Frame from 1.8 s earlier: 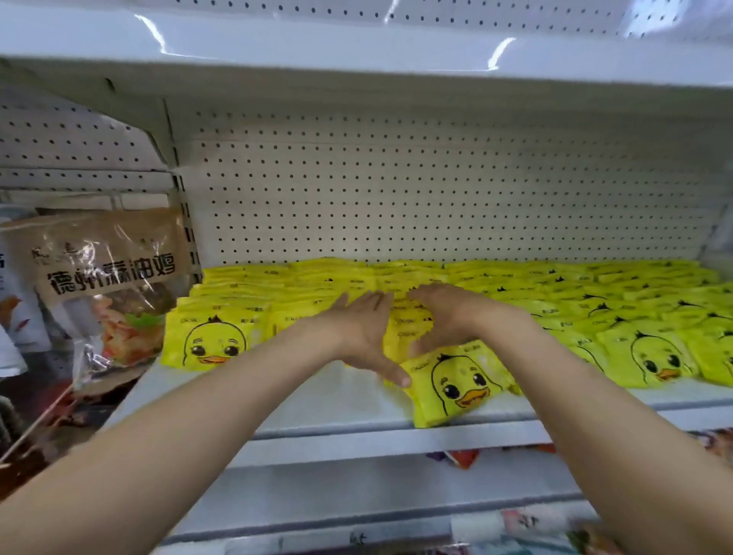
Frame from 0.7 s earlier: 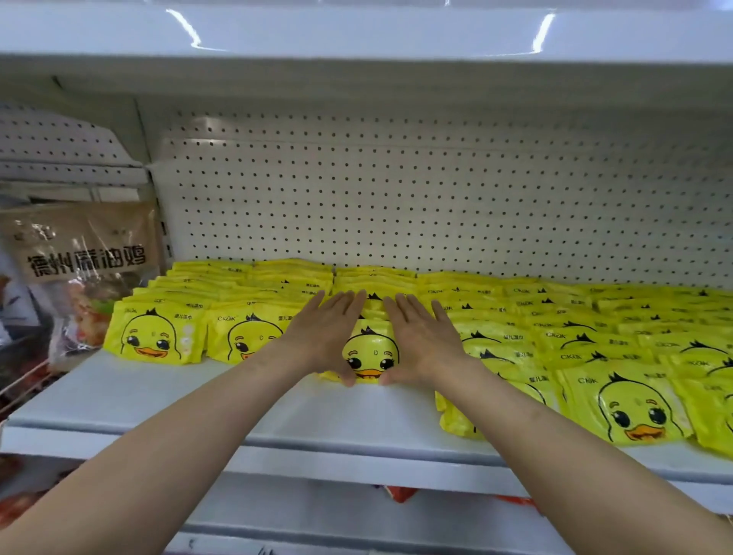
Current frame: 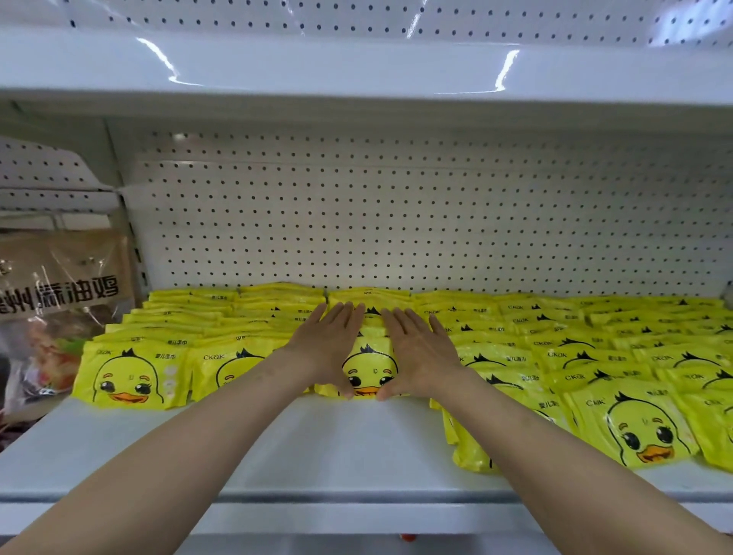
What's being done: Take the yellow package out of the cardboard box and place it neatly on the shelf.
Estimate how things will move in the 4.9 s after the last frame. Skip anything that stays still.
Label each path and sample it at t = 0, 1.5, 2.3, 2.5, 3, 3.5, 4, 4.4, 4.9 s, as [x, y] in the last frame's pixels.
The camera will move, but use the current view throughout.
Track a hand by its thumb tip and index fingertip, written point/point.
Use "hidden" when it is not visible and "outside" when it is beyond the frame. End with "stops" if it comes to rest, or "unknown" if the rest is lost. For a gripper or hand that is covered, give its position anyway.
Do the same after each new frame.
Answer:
yellow duck wipes pack: [504, 429] [504, 429] [530, 445] [524, 435] [488, 375] [481, 382] [478, 377] [475, 376] [470, 380]
left hand: [352, 393]/[361, 298] [351, 387]/[358, 298] [513, 474]/[494, 350] [505, 466]/[483, 341] [475, 399]/[467, 305] [471, 406]/[465, 307] [471, 400]/[461, 310] [487, 401]/[464, 308] [390, 311]/[376, 297]
right hand: [377, 395]/[387, 304] [384, 383]/[389, 300] [542, 464]/[507, 354] [533, 456]/[498, 351] [489, 398]/[487, 305] [491, 404]/[487, 316] [491, 399]/[484, 314] [485, 398]/[482, 316] [430, 314]/[423, 303]

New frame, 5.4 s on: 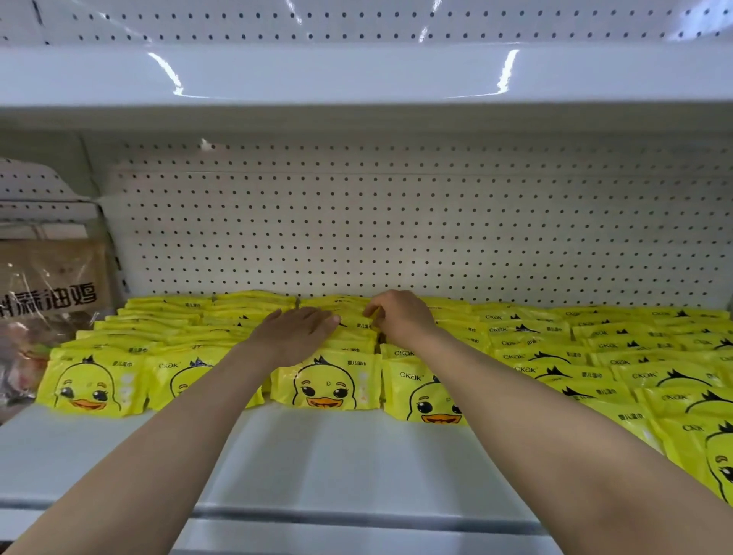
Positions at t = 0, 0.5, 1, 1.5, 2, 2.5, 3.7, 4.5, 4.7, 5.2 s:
yellow duck wipes pack: [607, 435] [607, 435] [607, 435] [607, 435] [607, 435] [609, 455] [559, 382] [565, 387] [572, 382] [572, 382]
left hand: [334, 318]/[331, 311] [348, 313]/[347, 321] [423, 382]/[405, 317] [440, 411]/[431, 323] [562, 442]/[526, 330] [603, 497]/[556, 364] [544, 409]/[522, 308] [496, 405]/[470, 298] [447, 430]/[434, 320] [431, 415]/[425, 319]
right hand: [381, 319]/[365, 314] [373, 322]/[365, 320] [424, 339]/[426, 316] [465, 412]/[450, 327] [555, 397]/[546, 330] [631, 491]/[572, 376] [560, 400]/[550, 315] [518, 372]/[527, 300] [471, 407]/[470, 315] [438, 412]/[437, 324]

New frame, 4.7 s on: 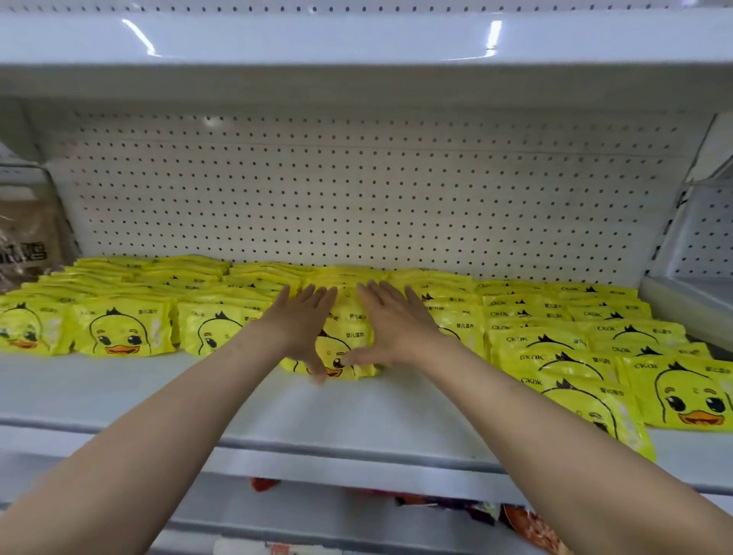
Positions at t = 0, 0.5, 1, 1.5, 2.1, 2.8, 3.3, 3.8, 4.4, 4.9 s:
yellow duck wipes pack: [330, 351] [327, 345] [312, 345] stops
yellow duck wipes pack: [590, 418] [590, 418] [590, 418] [594, 427] [593, 395] [559, 361] [561, 355] [551, 349] [564, 352] [547, 352]
left hand: [326, 378]/[332, 283] [321, 367]/[329, 283] [390, 372]/[388, 275] [575, 449]/[556, 331] [566, 424]/[553, 312] [526, 387]/[528, 296] [540, 383]/[531, 293] [534, 372]/[527, 291] [536, 380]/[525, 289] [694, 426]/[671, 327]
right hand: [342, 358]/[360, 279] [327, 364]/[337, 287] [408, 343]/[428, 272] [590, 448]/[563, 343] [580, 418]/[569, 323] [550, 382]/[548, 302] [554, 382]/[543, 301] [546, 371]/[537, 293] [577, 363]/[565, 287] [708, 417]/[668, 330]

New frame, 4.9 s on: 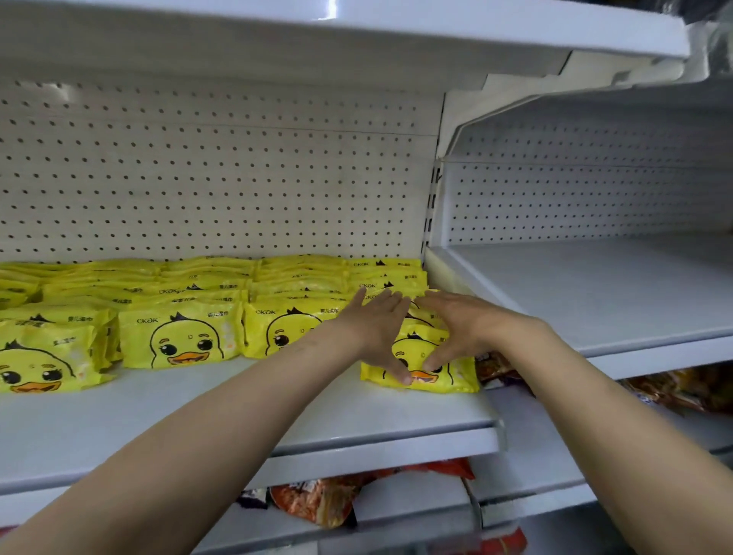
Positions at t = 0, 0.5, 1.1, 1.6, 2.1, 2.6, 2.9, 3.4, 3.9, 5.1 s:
yellow duck wipes pack: [289, 327] [289, 327] [289, 327] [289, 327] [289, 327] [289, 327] [307, 338] [303, 345] [379, 330] [401, 314]
yellow duck wipes pack: [419, 359] [416, 338] [409, 320] [399, 306] [400, 303] [399, 304] [411, 305] [411, 305] hidden hidden
left hand: [410, 380]/[409, 292] [408, 358]/[392, 294] [400, 342]/[382, 266] [390, 330]/[373, 258] [389, 331]/[372, 258] [388, 325]/[364, 248] [325, 330]/[303, 282] [301, 347]/[278, 305] [370, 340]/[354, 309] [384, 338]/[382, 263]
right hand: [423, 369]/[413, 295] [428, 346]/[421, 304] [415, 344]/[408, 265] [405, 326]/[405, 256] [395, 324]/[405, 255] [395, 326]/[408, 252] [343, 315]/[351, 277] [323, 346]/[326, 307] [396, 328]/[391, 289] [402, 332]/[404, 261]

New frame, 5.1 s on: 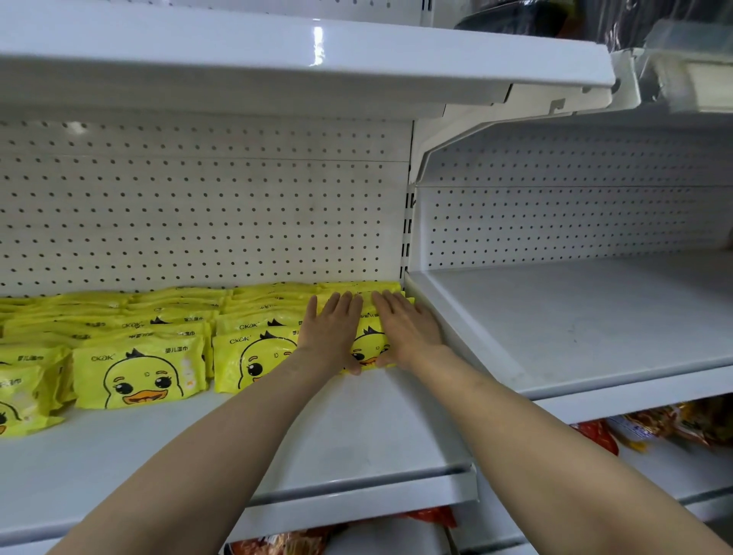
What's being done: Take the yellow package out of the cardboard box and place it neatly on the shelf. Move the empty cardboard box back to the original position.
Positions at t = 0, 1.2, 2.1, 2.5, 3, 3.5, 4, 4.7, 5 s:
left hand: [356, 370]/[353, 291] [260, 388]/[255, 299] [256, 373]/[243, 297] [300, 372]/[271, 288] [351, 370]/[342, 296] [356, 376]/[344, 297] [243, 367]/[234, 293] outside unknown
right hand: [375, 363]/[377, 288] [282, 386]/[275, 300] [279, 373]/[283, 294] [301, 363]/[314, 278] [376, 371]/[372, 293] [380, 371]/[373, 295] [301, 334]/[287, 274] outside unknown

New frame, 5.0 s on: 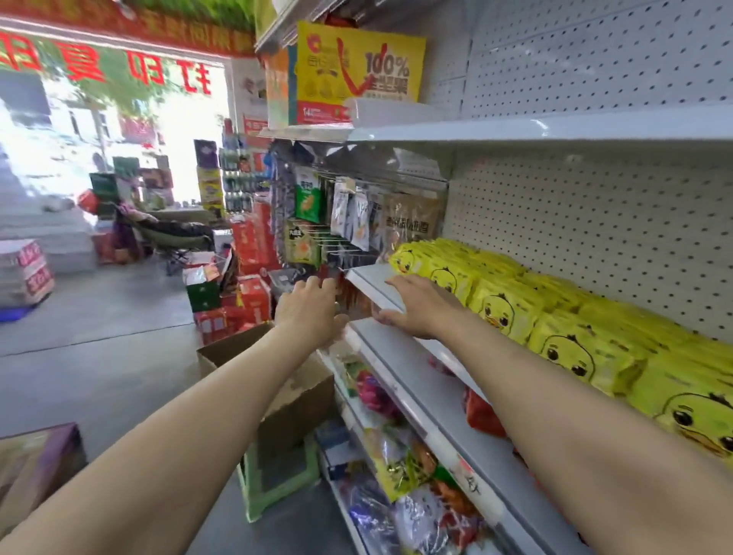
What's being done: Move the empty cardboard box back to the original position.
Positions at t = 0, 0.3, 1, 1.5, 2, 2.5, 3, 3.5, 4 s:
open brown cardboard box: [281, 383] [281, 383] [281, 383] [281, 383] [264, 373] [255, 376] [189, 362] [137, 325] [109, 282]
left hand: [350, 314]/[331, 287] [283, 296]/[268, 272] [230, 281]/[217, 267] [227, 319]/[215, 321] [236, 380]/[225, 393] [208, 383]/[205, 396] [135, 369]/[130, 382] [86, 334]/[79, 344] [68, 293]/[55, 303]
right hand: [379, 310]/[388, 277] [309, 290]/[316, 262] [248, 274]/[252, 256] [266, 307]/[270, 299] [292, 351]/[301, 346] [287, 355]/[293, 355] [231, 340]/[235, 340] [183, 310]/[187, 310] [146, 270]/[148, 271]

